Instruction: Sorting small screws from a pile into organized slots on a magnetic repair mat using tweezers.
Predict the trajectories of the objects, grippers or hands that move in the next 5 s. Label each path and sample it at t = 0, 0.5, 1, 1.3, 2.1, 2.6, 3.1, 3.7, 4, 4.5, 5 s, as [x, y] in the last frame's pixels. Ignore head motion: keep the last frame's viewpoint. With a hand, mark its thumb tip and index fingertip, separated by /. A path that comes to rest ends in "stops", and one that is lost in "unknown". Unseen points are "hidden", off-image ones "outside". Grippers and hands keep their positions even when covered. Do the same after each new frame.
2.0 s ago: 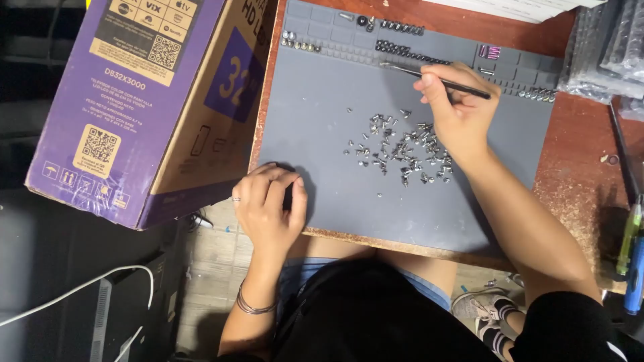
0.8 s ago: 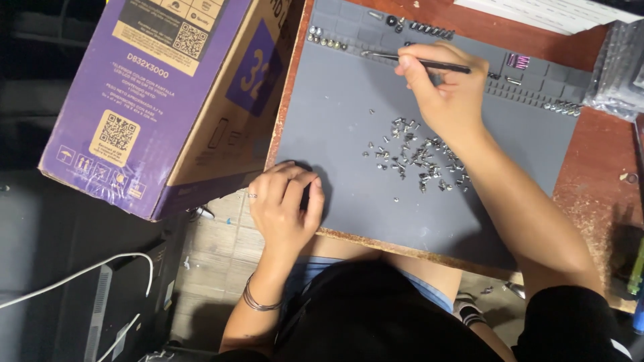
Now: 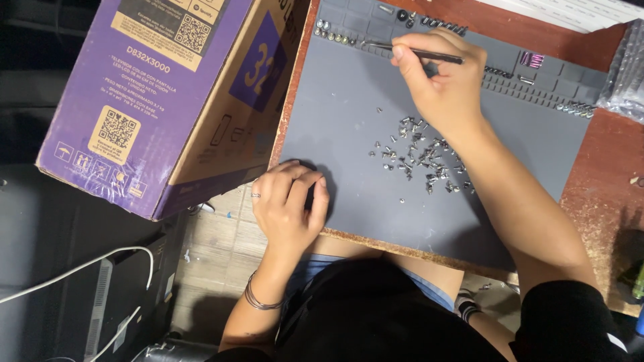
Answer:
black metal tweezers: [415, 52] [426, 56] [505, 95] [478, 82] [444, 67] [406, 52] [426, 62] [478, 138] [470, 137] [478, 139] [429, 101]
small silver screw: [363, 43] [374, 46] [437, 75] [415, 68] [387, 58] [359, 44] stops
small silver screw: hidden hidden hidden hidden hidden hidden hidden [406, 131] [406, 131] [407, 126] [387, 65]
right hand: [399, 43]/[395, 52] [412, 46]/[407, 51] [489, 83]/[485, 86] [460, 70]/[456, 76] [430, 55]/[423, 67] [393, 43]/[387, 54] [408, 52]/[405, 56] [451, 133]/[450, 135] [447, 134]/[445, 136] [456, 132]/[457, 137] [419, 101]/[416, 98]

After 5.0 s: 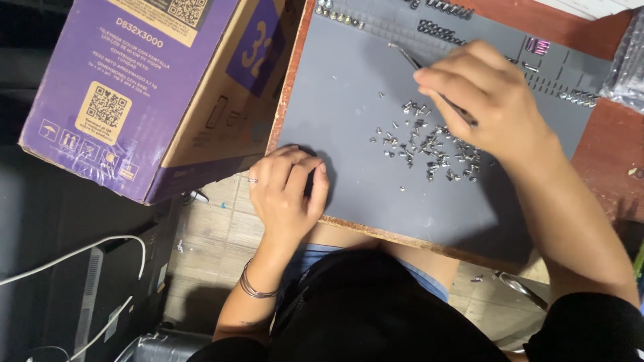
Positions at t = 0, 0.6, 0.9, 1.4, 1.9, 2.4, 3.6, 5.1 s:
black metal tweezers: [433, 83] [405, 64] [402, 64] [400, 62] [430, 72] [486, 142] [469, 154] [482, 114]
small silver screw: [390, 44] [371, 26] stops
small silver screw: hidden hidden hidden hidden hidden hidden [406, 131] [415, 93]
right hand: [423, 83]/[419, 79] [396, 64]/[394, 61] [397, 63]/[391, 61] [392, 61]/[389, 59] [411, 69]/[412, 62] [461, 139]/[463, 132] [450, 149]/[452, 142] [461, 100]/[458, 107]

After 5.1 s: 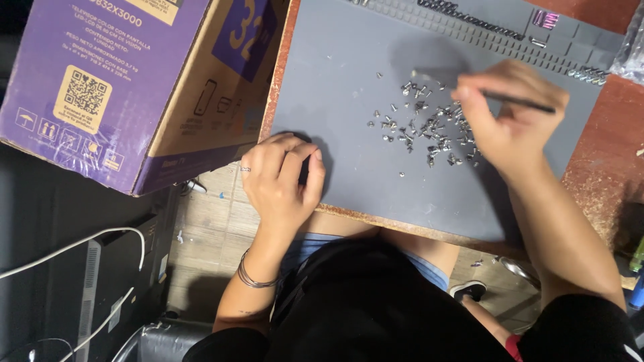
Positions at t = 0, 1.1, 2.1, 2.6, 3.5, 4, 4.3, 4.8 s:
black metal tweezers: [485, 93] [429, 12] [476, 109] [475, 110] [628, 107] [623, 105] [626, 128] [582, 160]
small silver screw: [414, 72] [368, 2] [380, 2] stops
small silver screw: hidden hidden [408, 90] [414, 89] [580, 67] [575, 66] stops
right hand: [462, 78]/[459, 86] [412, 0]/[406, 15] [454, 104]/[457, 102] [452, 101]/[454, 101] [625, 95]/[618, 94] [620, 93]/[613, 91] [615, 117]/[613, 113] [557, 151]/[554, 149]

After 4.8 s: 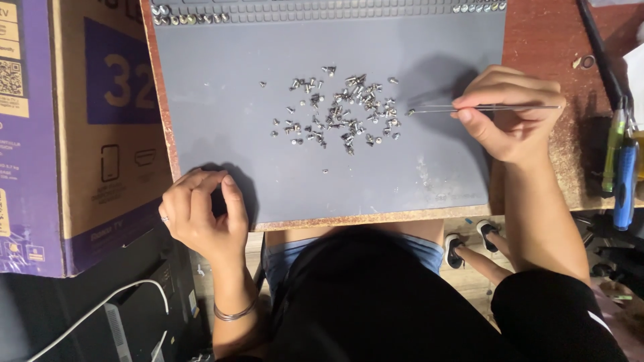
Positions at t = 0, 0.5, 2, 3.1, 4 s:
black metal tweezers: [485, 108] [479, 118] [463, 125] [455, 122] [455, 120]
right hand: [458, 106]/[457, 103] [449, 118]/[447, 119] [436, 128]/[434, 126] [424, 124]/[424, 123] [428, 125]/[429, 123]

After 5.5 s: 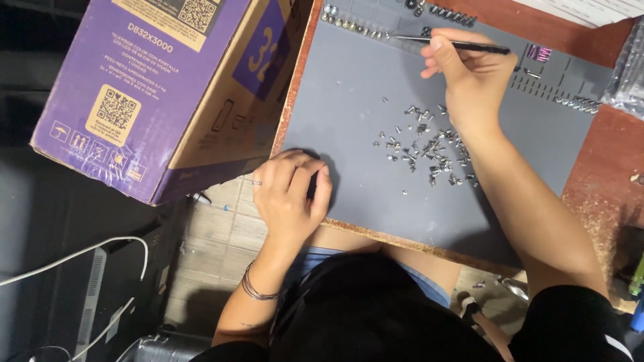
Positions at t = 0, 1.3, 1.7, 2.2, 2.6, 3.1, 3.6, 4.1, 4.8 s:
black metal tweezers: [451, 43] [616, 128] [568, 159] [571, 172] [568, 185] [561, 189] [584, 175] [466, 41] [451, 40]
small silver screw: [496, 166] [496, 166] [496, 166] [496, 166] [496, 166] [498, 167] [504, 153] [397, 46] [390, 39]
left hand: [320, 164]/[323, 168] [326, 164]/[326, 168] [327, 164]/[325, 165] [310, 163]/[278, 140] [310, 163]/[292, 143] [317, 162]/[310, 149] [318, 164]/[314, 150] stops
right hand: [437, 36]/[432, 37] [598, 122]/[601, 114] [550, 154]/[556, 150] [543, 160]/[540, 158] [539, 174]/[535, 177] [530, 179]/[530, 180] [551, 163]/[550, 162] [442, 40]/[440, 40] [427, 39]/[426, 36]

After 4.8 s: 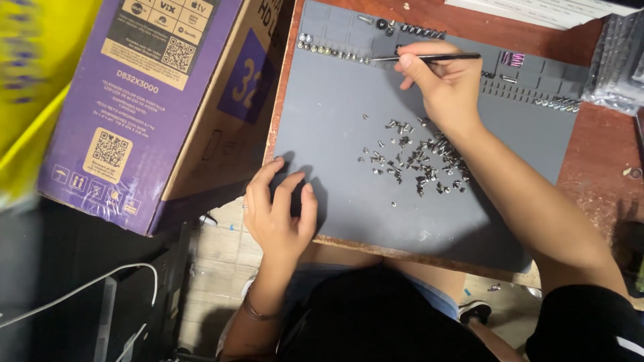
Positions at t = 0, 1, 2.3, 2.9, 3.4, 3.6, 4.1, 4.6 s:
black metal tweezers: [426, 57] [558, 169] [517, 196] [497, 198] [493, 184] stops
right hand: [402, 58]/[402, 55] [526, 173]/[532, 163] [487, 189]/[491, 186] [466, 193]/[469, 186] [469, 180]/[470, 175] stops

